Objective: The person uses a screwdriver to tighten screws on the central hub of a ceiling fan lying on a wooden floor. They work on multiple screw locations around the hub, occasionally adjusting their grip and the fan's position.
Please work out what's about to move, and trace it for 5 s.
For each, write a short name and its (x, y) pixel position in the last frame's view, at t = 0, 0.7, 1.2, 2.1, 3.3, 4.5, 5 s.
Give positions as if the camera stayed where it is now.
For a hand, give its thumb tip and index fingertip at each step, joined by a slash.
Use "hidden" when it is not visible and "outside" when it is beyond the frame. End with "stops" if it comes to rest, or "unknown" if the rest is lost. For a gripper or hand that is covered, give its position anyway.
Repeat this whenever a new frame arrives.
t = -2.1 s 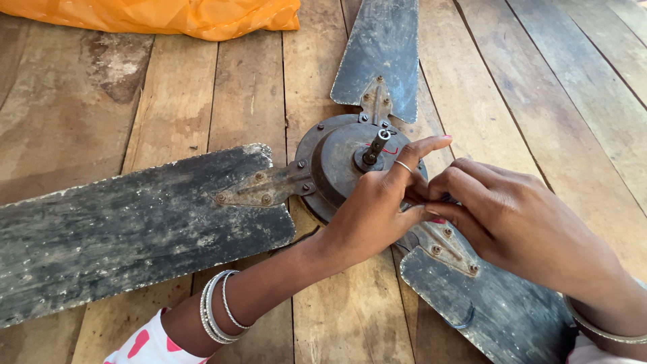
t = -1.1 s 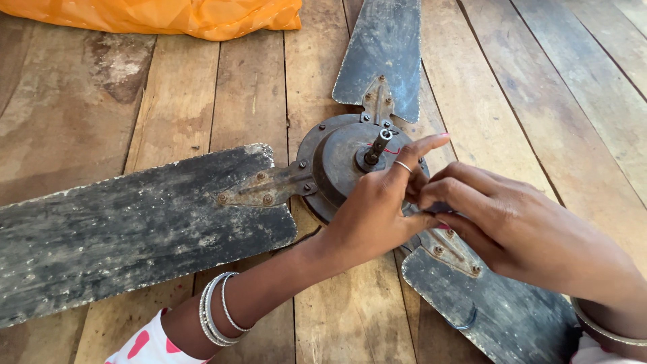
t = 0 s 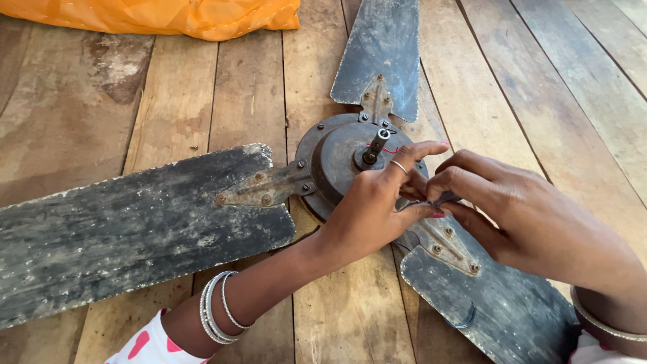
small clear screwdriver with red cap: (441, 199) (452, 189) (452, 185) (452, 184) (449, 187) stops
left hand: (443, 214)/(444, 143) (437, 207)/(445, 145) (422, 203)/(440, 139) (428, 202)/(435, 135) (430, 202)/(442, 136) (435, 202)/(438, 149) (436, 203)/(441, 151)
right hand: (448, 218)/(433, 196) (432, 199)/(445, 172) (444, 191)/(448, 164) (455, 176)/(451, 152) (461, 198)/(448, 177) (457, 211)/(437, 190) (452, 207)/(449, 186)

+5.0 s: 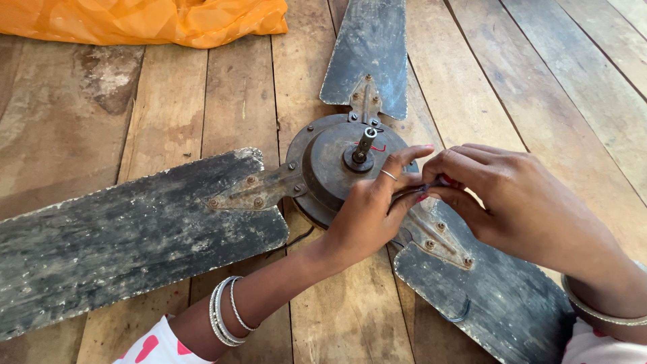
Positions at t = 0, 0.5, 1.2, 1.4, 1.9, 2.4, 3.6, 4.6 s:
small clear screwdriver with red cap: (435, 184) (439, 181) (438, 180) (437, 181) (425, 188) (433, 189) hidden (439, 119)
left hand: (424, 197)/(425, 145) (423, 193)/(427, 145) (421, 194)/(427, 144) (422, 194)/(429, 143) (425, 195)/(430, 145) (425, 198)/(430, 146) (425, 203)/(426, 150) (413, 144)/(422, 86)
right hand: (438, 200)/(433, 179) (430, 190)/(444, 176) (432, 183)/(440, 169) (430, 185)/(439, 168) (430, 196)/(427, 179) (434, 208)/(426, 181) (464, 227)/(412, 206) (439, 110)/(440, 98)

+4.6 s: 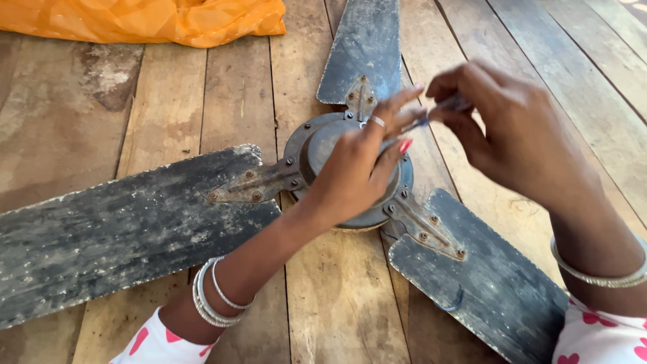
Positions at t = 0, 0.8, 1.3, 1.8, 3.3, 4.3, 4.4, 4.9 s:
small clear screwdriver with red cap: (435, 113) (432, 130) (427, 129) (428, 131) (428, 131) (394, 96) stops
left hand: (410, 138)/(419, 83) (384, 134)/(401, 117) (387, 133)/(394, 120) (388, 133)/(396, 120) (389, 134)/(394, 123) (414, 127)/(387, 93) stops
right hand: (435, 105)/(436, 93) (434, 128)/(425, 116) (417, 131)/(422, 116) (430, 127)/(424, 118) (422, 137)/(422, 119) (392, 86)/(398, 83) (391, 84)/(397, 83) (382, 77)/(394, 65)

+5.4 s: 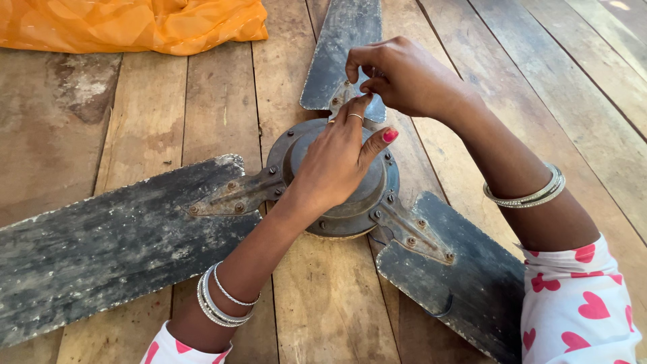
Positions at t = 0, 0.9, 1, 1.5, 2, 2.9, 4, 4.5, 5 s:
small clear screwdriver with red cap: (371, 91) (375, 96) (376, 97) (363, 87) hidden hidden hidden hidden (311, 114)
left hand: (394, 133)/(364, 89) (380, 114)/(357, 81) (380, 112)/(358, 80) (366, 105)/(345, 78) (361, 102)/(345, 82) (361, 98)/(335, 80) (358, 95)/(328, 75) (337, 83)/(308, 66) (296, 98)/(283, 59)
right hand: (363, 89)/(356, 78) (380, 89)/(379, 82) (377, 91)/(381, 83) (366, 91)/(365, 84) (360, 85)/(366, 87) (367, 90)/(361, 88) (356, 96)/(341, 93) (342, 81)/(346, 77) (310, 103)/(314, 97)

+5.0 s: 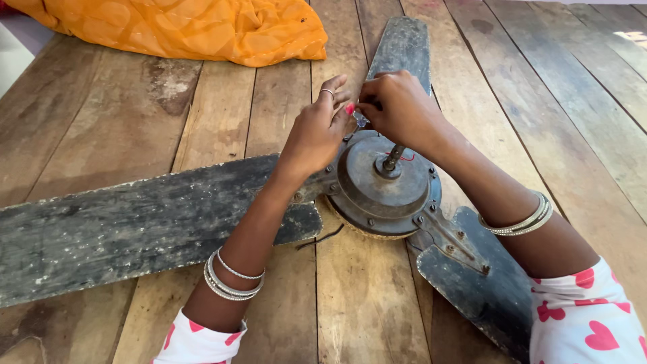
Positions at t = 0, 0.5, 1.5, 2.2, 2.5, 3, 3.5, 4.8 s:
small clear screwdriver with red cap: (361, 118) (356, 119) (361, 107) (361, 103) (359, 101) (363, 100) (356, 107) (362, 111)
left hand: (350, 103)/(341, 72) (347, 128)/(347, 85) (354, 131)/(341, 71) (351, 128)/(337, 72) (355, 120)/(338, 65) (353, 123)/(339, 72) stops
right hand: (361, 109)/(364, 105) (359, 112)/(364, 106) (353, 105)/(364, 70) (354, 98)/(362, 77) (362, 95)/(357, 66) (368, 89)/(366, 71) (346, 105)/(360, 85) (344, 104)/(366, 96)

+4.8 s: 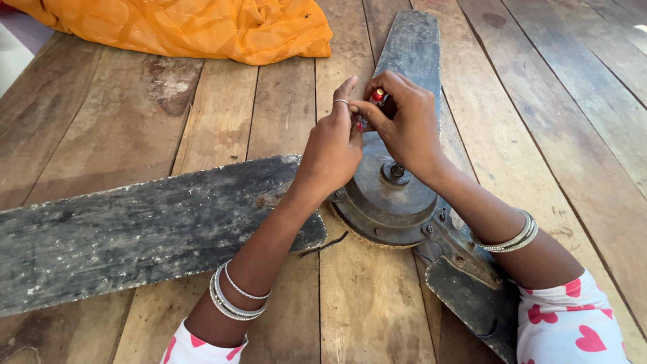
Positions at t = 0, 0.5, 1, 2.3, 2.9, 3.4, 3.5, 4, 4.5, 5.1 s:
small clear screwdriver with red cap: (369, 111) (367, 113) (367, 117) (353, 123) (356, 122) (357, 120) (355, 119) (355, 117) (354, 118) (347, 194)
left hand: (357, 126)/(348, 73) (353, 134)/(343, 79) (355, 138)/(349, 82) (352, 141)/(338, 104) (351, 139)/(342, 101) (362, 144)/(342, 102) (363, 142)/(341, 105) (358, 140)/(347, 92) (357, 136)/(345, 100) (366, 135)/(362, 120)
right hand: (350, 104)/(373, 95) (358, 100)/(363, 87) (355, 103)/(364, 102) (344, 129)/(336, 95) (349, 130)/(343, 103) (347, 126)/(344, 97) (345, 127)/(350, 92) (346, 129)/(348, 100) (347, 126)/(347, 102) (360, 249)/(362, 221)

